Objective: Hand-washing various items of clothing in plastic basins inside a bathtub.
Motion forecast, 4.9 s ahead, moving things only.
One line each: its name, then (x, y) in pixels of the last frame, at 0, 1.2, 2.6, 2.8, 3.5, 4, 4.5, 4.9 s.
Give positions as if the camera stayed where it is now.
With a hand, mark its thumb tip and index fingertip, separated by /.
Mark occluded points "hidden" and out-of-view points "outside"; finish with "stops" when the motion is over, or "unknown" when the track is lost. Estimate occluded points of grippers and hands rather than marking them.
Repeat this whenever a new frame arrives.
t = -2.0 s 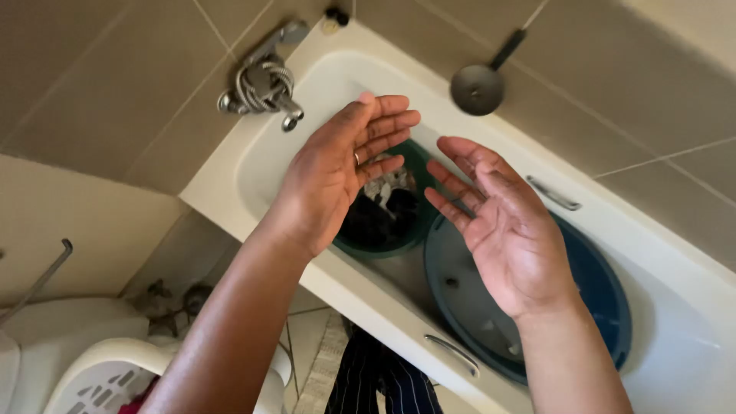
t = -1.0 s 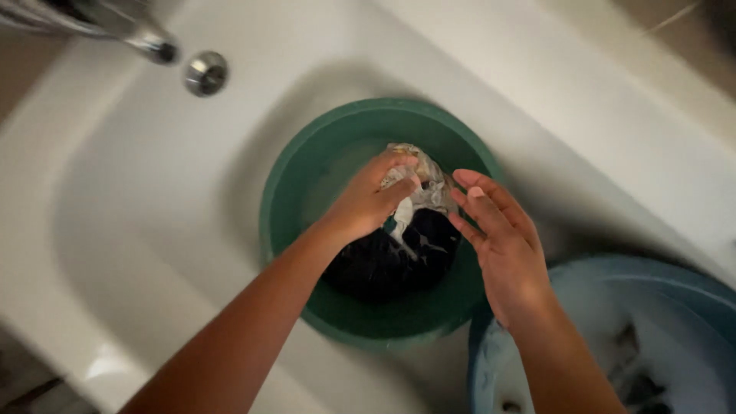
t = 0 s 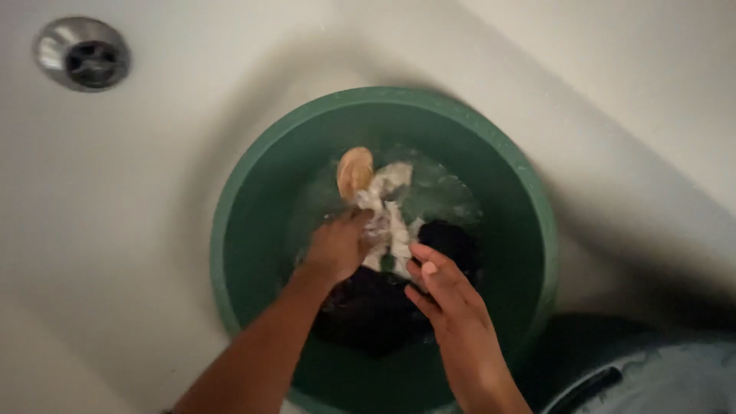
yellow and white patterned garment: (362, 195) (364, 196) (336, 412) (352, 388) (355, 368) (358, 354) outside outside
left hand: (370, 241)/(370, 213) (335, 243)/(350, 195) (384, 310)/(363, 312) (346, 283)/(380, 302) (400, 310)/(418, 319) (366, 290)/(370, 252) outside (400, 394)/outside
right hand: (434, 259)/(416, 247) (439, 256)/(428, 246) outside/(295, 381) outside/(320, 368) outside/(286, 401) (315, 377)/(324, 348) outside outside

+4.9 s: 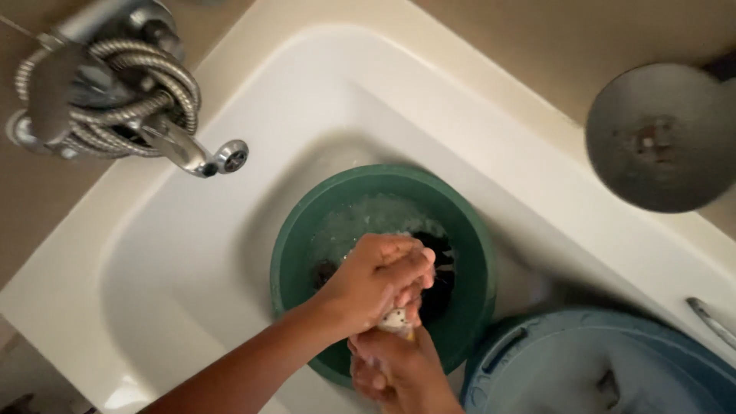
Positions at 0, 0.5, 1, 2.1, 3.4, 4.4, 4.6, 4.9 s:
yellow and white patterned garment: (397, 320) (410, 308) (426, 296) outside outside outside outside hidden
left hand: (432, 252)/(425, 285) (418, 277)/(409, 327) (379, 287)/(395, 304) unknown
right hand: (361, 336)/(365, 323) (372, 330)/(373, 319) (391, 372)/(421, 349) unknown

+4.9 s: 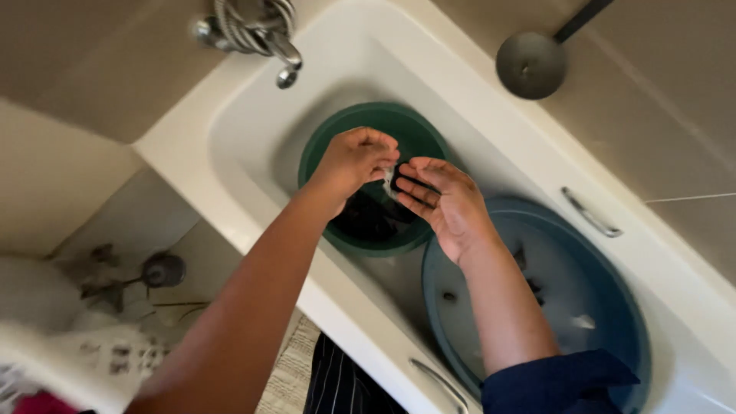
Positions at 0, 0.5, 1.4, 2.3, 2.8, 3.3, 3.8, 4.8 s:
dark green garment: hidden (368, 160) (370, 157) (361, 135) (348, 139) (382, 137) (342, 145) (352, 161)
left hand: (389, 142)/(393, 143) (363, 149)/(363, 150) (372, 133)/(374, 139) (355, 122)/(355, 131) (362, 161)/(347, 142) (373, 136)/(378, 115) (330, 137)/(315, 129) (348, 177)/(350, 160)
right hand: (426, 166)/(416, 163) (403, 156)/(398, 156) (397, 156)/(391, 156) (381, 157)/(381, 156) (388, 164)/(386, 164) (372, 167)/(381, 149) (377, 155)/(381, 154) (368, 152)/(354, 160)

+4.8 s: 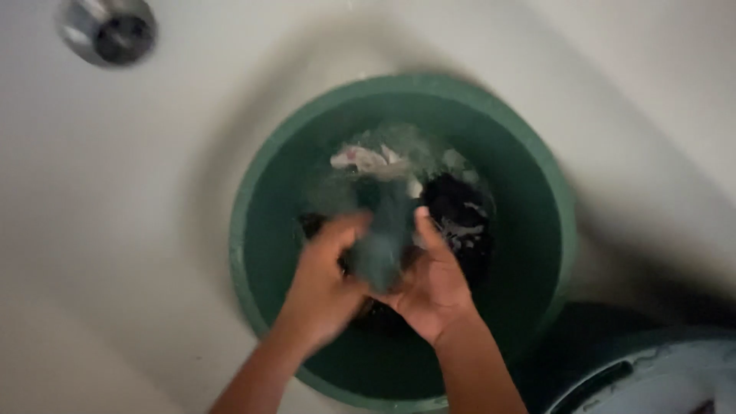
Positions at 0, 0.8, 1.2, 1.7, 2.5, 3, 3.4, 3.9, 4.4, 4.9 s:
dark green garment: (382, 236) (402, 255) (402, 277) (395, 225) (428, 335) (407, 344) (410, 335) (403, 309) (457, 381) outside
left hand: (370, 274)/(377, 231) (404, 210)/(448, 210) (353, 250)/(415, 198) (422, 232)/(402, 204) (361, 292)/(457, 330) (555, 323)/(477, 399) (493, 332)/(448, 412) (362, 337)/(383, 364) unknown
right hand: (422, 214)/(385, 224) (433, 278)/(380, 262) (470, 314)/(367, 241) (363, 299)/(418, 241) (539, 400)/(490, 335) outside (366, 400)/(385, 380) outside unknown

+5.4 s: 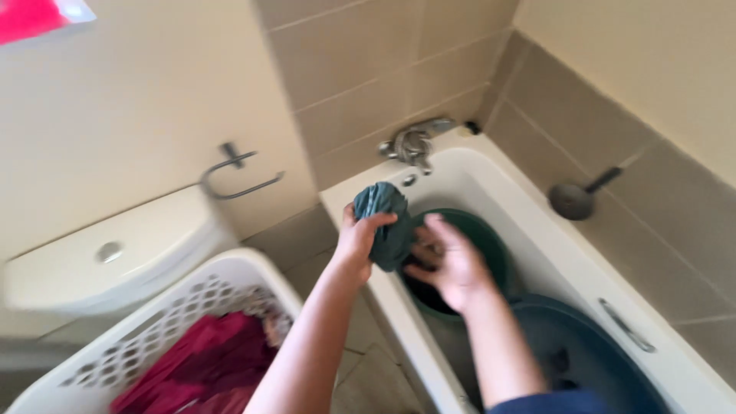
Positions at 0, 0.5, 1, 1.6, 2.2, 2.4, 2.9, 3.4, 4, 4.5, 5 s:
dark green garment: (384, 224) (265, 278) (255, 301) (255, 301) hidden hidden hidden hidden hidden hidden hidden
dark navy garment: hidden (445, 282) (445, 282) (445, 282) (445, 282) (445, 282) (452, 272) (474, 223) (457, 228) (444, 247) (452, 243)
left hand: (388, 212)/(373, 198) (232, 279)/(207, 268) (315, 231)/(323, 221) (501, 210)/(508, 212) (447, 242)/(448, 240) (438, 256)/(438, 252) (450, 268)/(449, 264) (471, 214)/(468, 214) (453, 236)/(453, 226) (430, 262)/(432, 258) (446, 255)/(453, 253)
right hand: (436, 223)/(425, 223) (248, 272)/(268, 259) (314, 239)/(309, 236) (543, 223)/(537, 218) (484, 242)/(479, 243) (474, 252)/(470, 253) (466, 272)/(461, 272) (463, 244)/(467, 238) (457, 259)/(463, 248) (448, 257)/(448, 258) (465, 251)/(449, 252)

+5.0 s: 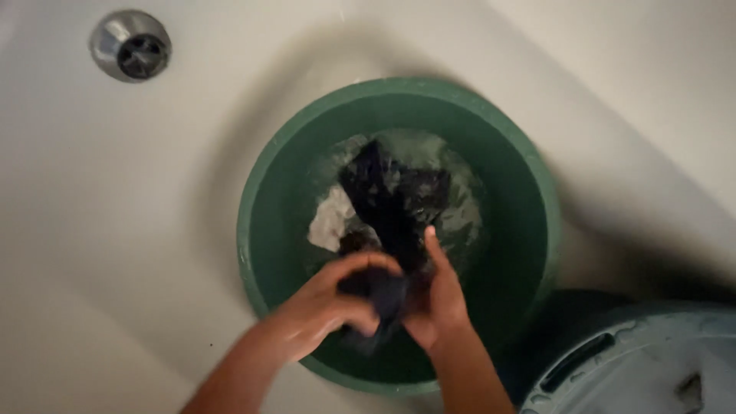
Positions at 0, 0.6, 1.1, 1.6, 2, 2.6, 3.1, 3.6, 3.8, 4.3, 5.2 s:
small white cloth with pink mark: (331, 219) (345, 210) (400, 274) (368, 334) (364, 318) (384, 277) (362, 271) (362, 281) (347, 266) outside hidden
dark navy garment: (377, 297) (440, 238) (432, 301) stops
left hand: (372, 322)/(394, 281) (325, 208)/(297, 185) (387, 314)/(372, 307) (380, 260)/(362, 245) (250, 256)/(375, 214) (415, 275)/(436, 262) (387, 260)/(379, 317) (372, 270)/(363, 332) (357, 264)/(357, 297) outside unknown
right hand: (432, 236)/(388, 243) (434, 273)/(465, 244) (440, 230)/(390, 227) (379, 298)/(342, 296) (375, 305)/(333, 288) (316, 352)/(318, 370) (338, 366)/(349, 359) (340, 400)/(355, 375) outside outside unknown

